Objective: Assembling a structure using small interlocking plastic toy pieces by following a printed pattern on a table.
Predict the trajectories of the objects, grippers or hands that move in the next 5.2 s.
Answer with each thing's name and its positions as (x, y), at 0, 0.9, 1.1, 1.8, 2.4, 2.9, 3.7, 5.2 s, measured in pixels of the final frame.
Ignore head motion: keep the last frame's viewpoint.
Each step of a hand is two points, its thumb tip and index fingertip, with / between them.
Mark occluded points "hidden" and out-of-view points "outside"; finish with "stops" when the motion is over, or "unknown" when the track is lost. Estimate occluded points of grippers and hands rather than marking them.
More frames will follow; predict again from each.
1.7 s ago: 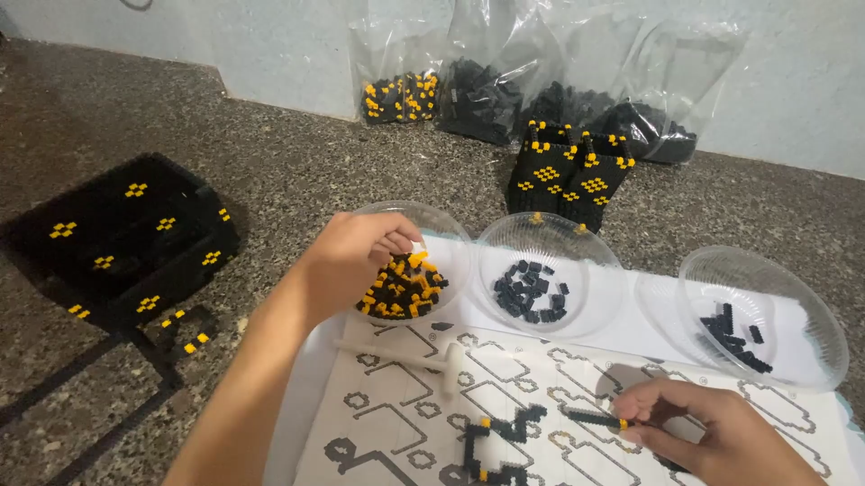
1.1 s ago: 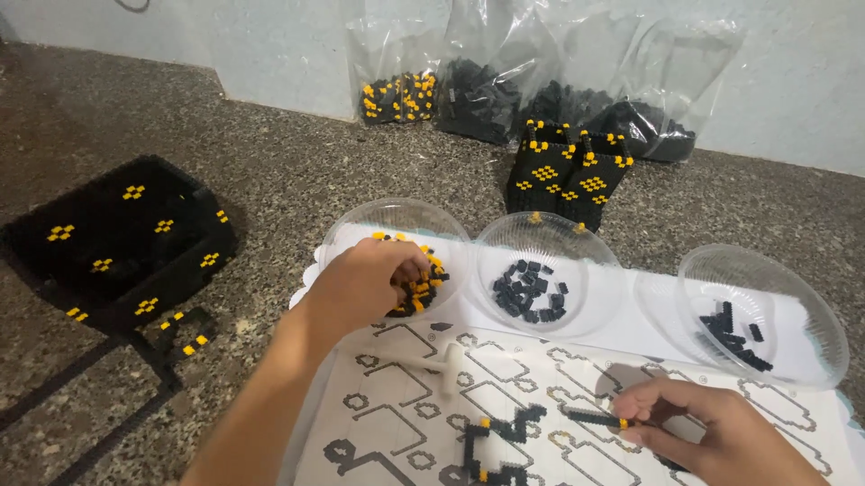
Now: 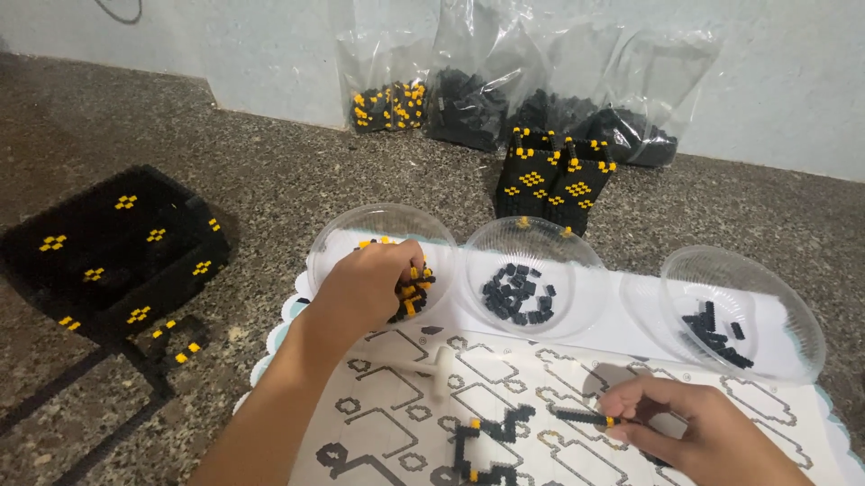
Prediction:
black and yellow block frame: (578, 417) (578, 417) (577, 418) (580, 417) (578, 419) (576, 419) (575, 422) (594, 426)
left hand: (372, 290)/(410, 275) (386, 279)/(408, 271) (401, 252)/(413, 252) (379, 215)/(393, 222) (386, 233)/(389, 240) (356, 278)/(397, 246) (383, 256)/(388, 252) (392, 247)/(390, 229)
right hand: (614, 434)/(605, 417) (612, 434)/(601, 418) (612, 437)/(602, 418) (613, 436)/(602, 417) (615, 439)/(602, 418) (612, 436)/(602, 419) (610, 438)/(598, 421) (625, 450)/(616, 426)

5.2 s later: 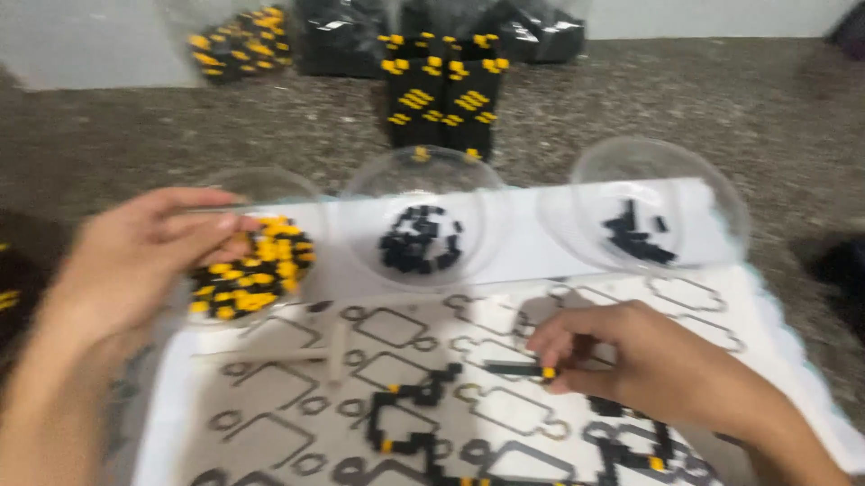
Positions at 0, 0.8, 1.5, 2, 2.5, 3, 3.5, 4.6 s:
black and yellow block frame: (514, 370) (514, 372) (520, 428) (520, 428) (511, 372) (535, 396) stops
tiny yellow block: hidden hidden (471, 371) (500, 348) (527, 327) (504, 344) (500, 361) (498, 363)
left hand: (230, 223)/(231, 199) (185, 195)/(164, 180) (481, 386)/(472, 359) (510, 414)/(503, 398) (453, 379)/(460, 356) (471, 394)/(476, 360) (481, 383)/(477, 362) (487, 372)/(471, 350)
right hand: (548, 388)/(538, 363) (549, 400)/(527, 361) (494, 394)/(480, 375) (500, 413)/(491, 409) (538, 336)/(522, 319) (514, 350)/(495, 343) (510, 367)/(491, 356) (509, 369)/(497, 345)

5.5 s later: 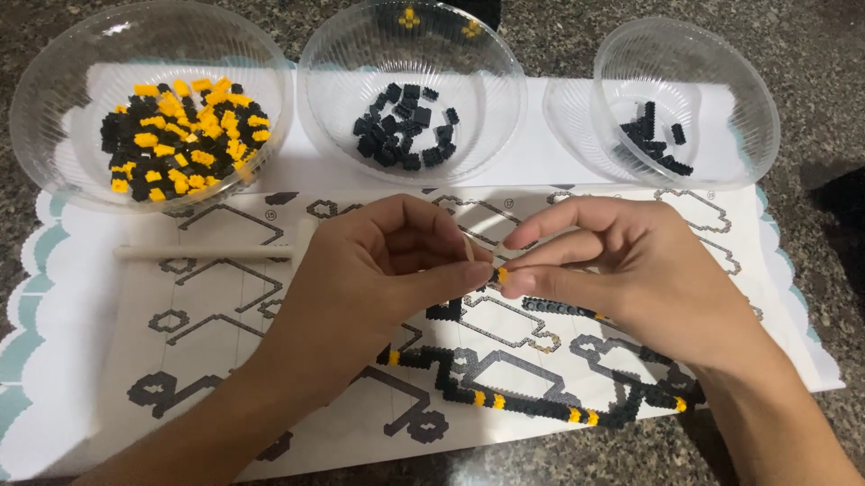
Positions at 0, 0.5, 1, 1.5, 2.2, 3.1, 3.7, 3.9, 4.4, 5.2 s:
black and yellow block frame: (551, 306) (549, 309) (557, 315) (558, 317) (559, 320) (561, 338) (559, 347) (559, 347) (559, 340) (540, 311)
tiny yellow block: (503, 275) (507, 283) (511, 298) (509, 302) (509, 302) (506, 310) (506, 320) (506, 321) (506, 312) (487, 295)
left hand: (488, 275)/(459, 258) (490, 282)/(471, 257) (497, 297)/(484, 269) (500, 298)/(484, 275) (497, 290)/(481, 273) (500, 303)/(489, 272) (500, 310)/(491, 282) (502, 307)/(493, 283) (501, 302)/(490, 283) (475, 284)/(467, 262)
right hand: (511, 284)/(504, 254) (526, 285)/(518, 249) (524, 292)/(507, 256) (525, 298)/(504, 262) (527, 308)/(505, 270) (523, 318)/(508, 276) (529, 326)/(500, 280) (531, 324)/(501, 279) (537, 322)/(502, 274) (570, 366)/(546, 319)

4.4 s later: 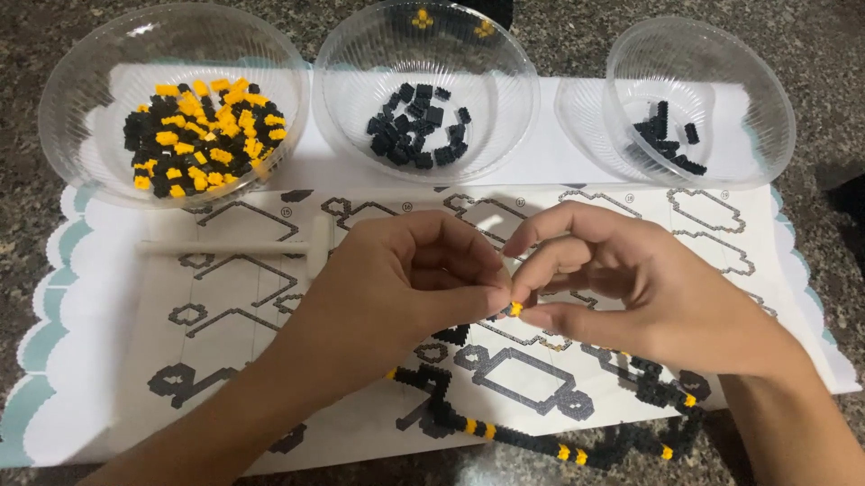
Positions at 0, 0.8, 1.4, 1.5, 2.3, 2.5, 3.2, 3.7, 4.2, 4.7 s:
black and yellow block frame: (568, 337) (553, 311) (532, 247) (532, 248) (525, 255) (526, 253) (538, 252) stops
small white plastic mallet: (255, 248) (255, 248) (255, 248) (275, 247) (453, 235) (459, 234) (465, 236) (472, 238) (466, 246) (473, 236)
tiny yellow block: (515, 309) (498, 293) (479, 256) (478, 258) hidden hidden hidden hidden hidden hidden
left hand: (510, 299)/(499, 281) (484, 281)/(476, 260) (399, 284)/(414, 230) (324, 280)/(327, 234) (441, 246)/(449, 241) (451, 242)/(459, 240) (442, 260)/(466, 241) (420, 272)/(477, 227) (412, 285)/(468, 243) (419, 276)/(477, 234)
right hand: (546, 319)/(512, 271) (579, 365)/(555, 318) (553, 256)/(539, 243) (549, 258)/(536, 244) (492, 268)/(477, 221) (487, 269)/(479, 214) (487, 268)/(482, 216) (490, 265)/(485, 222) (492, 265)/(483, 213) (489, 266)/(480, 209)

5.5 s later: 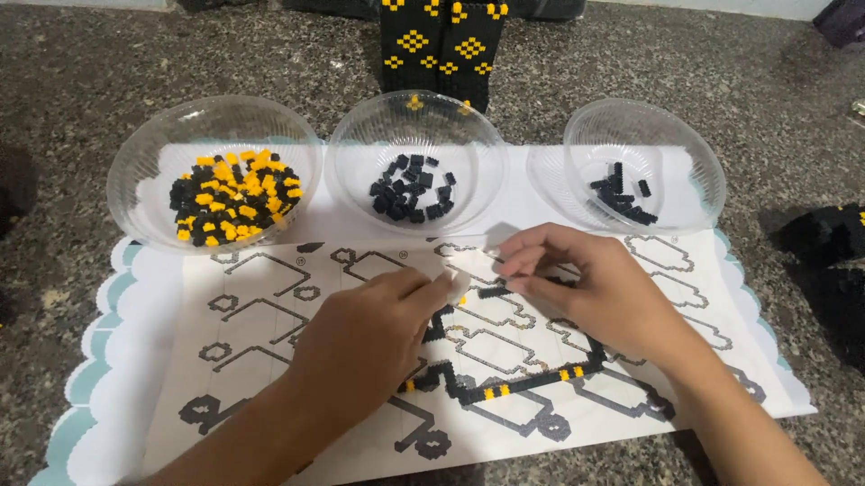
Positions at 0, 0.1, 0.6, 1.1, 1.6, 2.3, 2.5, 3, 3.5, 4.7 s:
black and yellow block frame: (497, 292) (497, 293) (487, 304) (474, 316) (477, 334) (497, 328) (497, 328) (497, 328) (499, 328) (518, 362)
small white plastic mallet: (451, 283) (457, 281) (398, 268) (355, 303) stops
tiny yellow block: (462, 301) (464, 303) (458, 304) (447, 317) (444, 333) (452, 334) (452, 334) (454, 334) (455, 334) (468, 334)
tiny black block: hidden hidden hidden hidden hidden hidden hidden (498, 302) (518, 282) (477, 329)
left hand: (406, 322)/(453, 281) (406, 316)/(462, 274) (380, 280)/(410, 245) (192, 125)/(233, 137) (210, 174)/(243, 162) (263, 148)/(285, 147) (436, 252)/(443, 260) (512, 320)/(481, 278) (440, 342)/(466, 317) (464, 336)/(454, 317)
right hand: (514, 285)/(499, 256) (514, 293)/(499, 264) (519, 300)/(502, 283) (510, 311)/(497, 307) (504, 332)/(491, 324) (506, 320)/(491, 300) (499, 298)/(484, 274) (505, 316)/(484, 294) (535, 287)/(511, 284) (490, 333)/(466, 325)

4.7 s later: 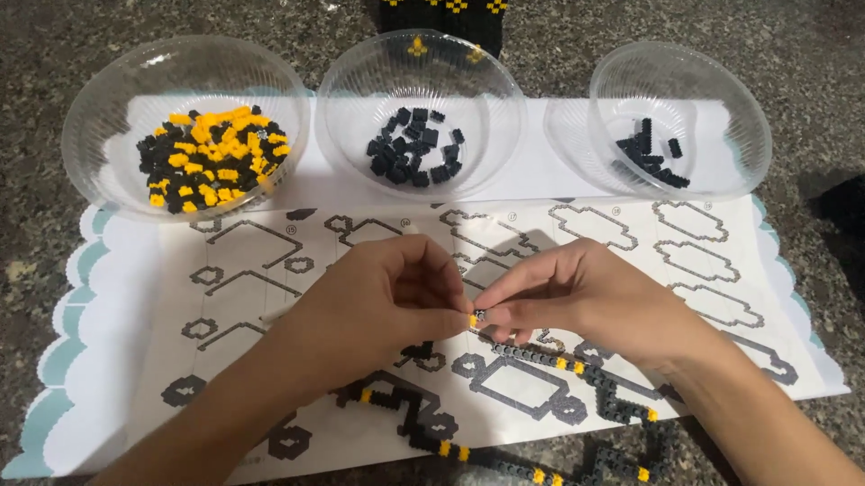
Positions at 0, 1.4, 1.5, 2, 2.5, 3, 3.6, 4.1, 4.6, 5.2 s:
black and yellow block frame: (527, 354) (538, 336) (539, 337) (538, 337) (540, 336) (530, 316) (518, 288) (509, 288) stops
small white plastic mallet: (341, 291) (341, 291) (341, 291) (341, 291) (341, 291) (341, 291) (393, 268) (435, 250) (467, 259) (452, 259)
tiny yellow block: (472, 321) (478, 316) (478, 317) (478, 319) (480, 318) (478, 307) (471, 292) (467, 290) (467, 289) hidden
tiny black block: (481, 315) (489, 318) (488, 318) (487, 320) (489, 318) (487, 308) (479, 292) (476, 290) (475, 289) hidden
left hand: (466, 324)/(456, 303) (473, 320)/(460, 299) (472, 321)/(461, 298) (474, 324)/(460, 299) (476, 322)/(463, 301) (468, 309)/(462, 298) (414, 278)/(420, 253) (405, 262)/(415, 254) (441, 263)/(425, 279) (431, 261)/(424, 273)
right hand: (495, 320)/(469, 310) (500, 322)/(482, 295) (501, 324)/(482, 294) (500, 325)/(479, 293) (502, 322)/(479, 288) (519, 336)/(484, 271) (555, 301)/(533, 276) (538, 292)/(512, 263) stops

